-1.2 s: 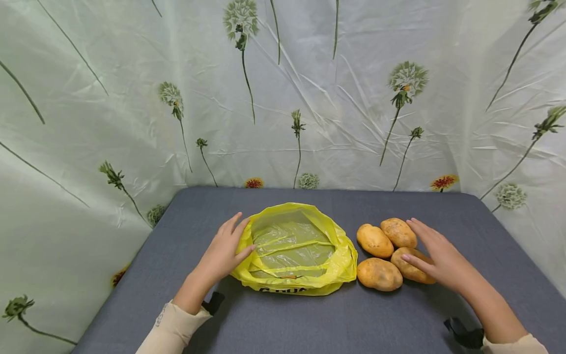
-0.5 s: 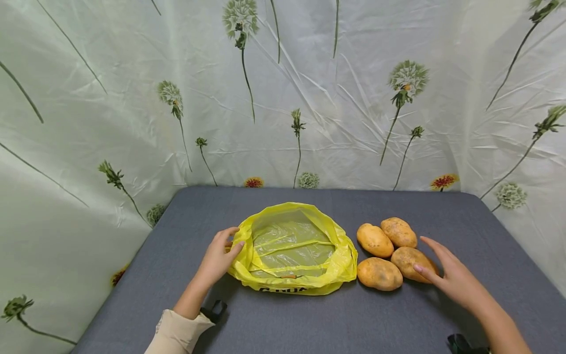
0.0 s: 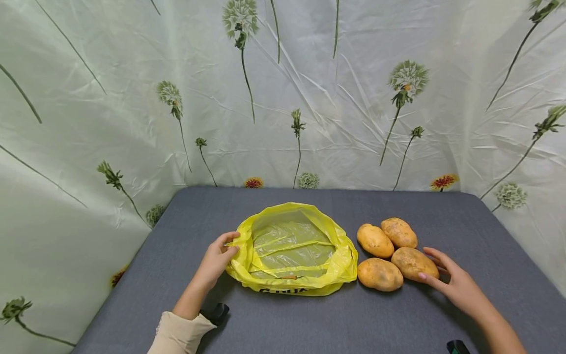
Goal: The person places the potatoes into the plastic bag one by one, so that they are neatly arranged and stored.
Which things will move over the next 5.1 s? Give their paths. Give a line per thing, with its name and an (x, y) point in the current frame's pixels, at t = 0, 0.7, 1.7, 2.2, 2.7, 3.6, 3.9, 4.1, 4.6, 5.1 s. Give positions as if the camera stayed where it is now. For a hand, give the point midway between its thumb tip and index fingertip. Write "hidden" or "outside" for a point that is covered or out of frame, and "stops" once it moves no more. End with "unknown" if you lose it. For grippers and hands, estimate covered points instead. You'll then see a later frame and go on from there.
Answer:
potato: (415, 265) (416, 263) (390, 235) (354, 223) (319, 220) (286, 226) (281, 227) stops
right hand: (422, 263) (424, 265) (398, 238) (360, 226) (324, 221) (287, 225) (281, 226) stops

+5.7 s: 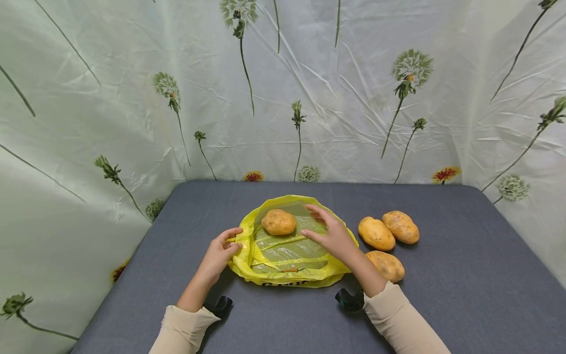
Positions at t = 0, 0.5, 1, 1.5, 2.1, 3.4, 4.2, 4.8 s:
potato: (385, 266) (385, 266) (385, 266) (385, 266) (381, 267) (382, 251) (349, 230) (323, 221)
right hand: (301, 220) (328, 228) (358, 237) (382, 253) (389, 265) (392, 258) (357, 236) (327, 226)

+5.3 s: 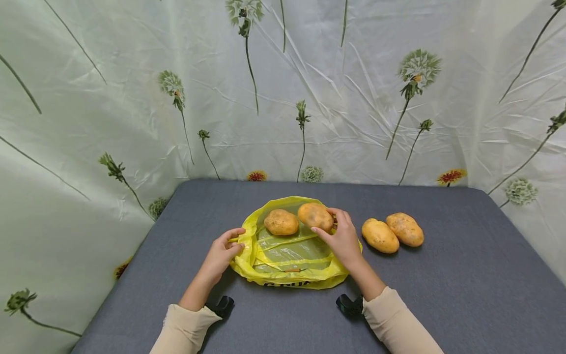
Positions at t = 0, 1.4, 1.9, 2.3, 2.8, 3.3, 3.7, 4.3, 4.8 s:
right hand: (318, 220) (315, 218) (319, 217) (333, 214) (364, 216) (394, 222) (407, 225) (412, 230) (412, 231)

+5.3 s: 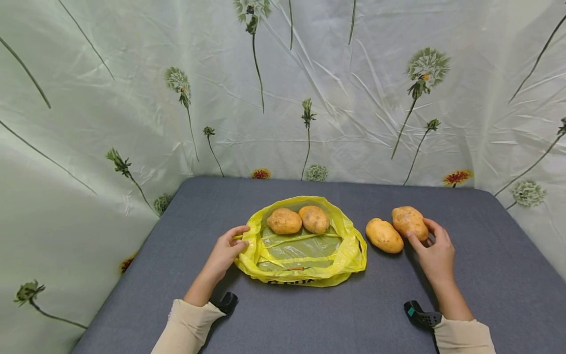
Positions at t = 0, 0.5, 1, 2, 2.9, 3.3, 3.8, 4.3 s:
potato: (409, 223) (400, 217) (383, 215) (330, 220) (294, 235) (284, 241) (277, 247) (278, 248)
right hand: (416, 228) (408, 223) (392, 223) (336, 227) (298, 239) (286, 244) (277, 248) (282, 244)

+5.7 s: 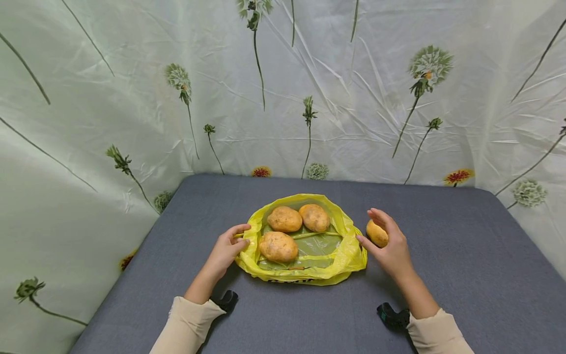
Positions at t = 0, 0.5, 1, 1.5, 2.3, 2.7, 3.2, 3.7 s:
potato: (378, 233) (378, 233) (385, 234) (385, 234) (389, 225) (387, 222) (372, 220) (350, 222)
right hand: (365, 227) (387, 229) (392, 235) (389, 239) (396, 233) (394, 230) (379, 230) (357, 233)

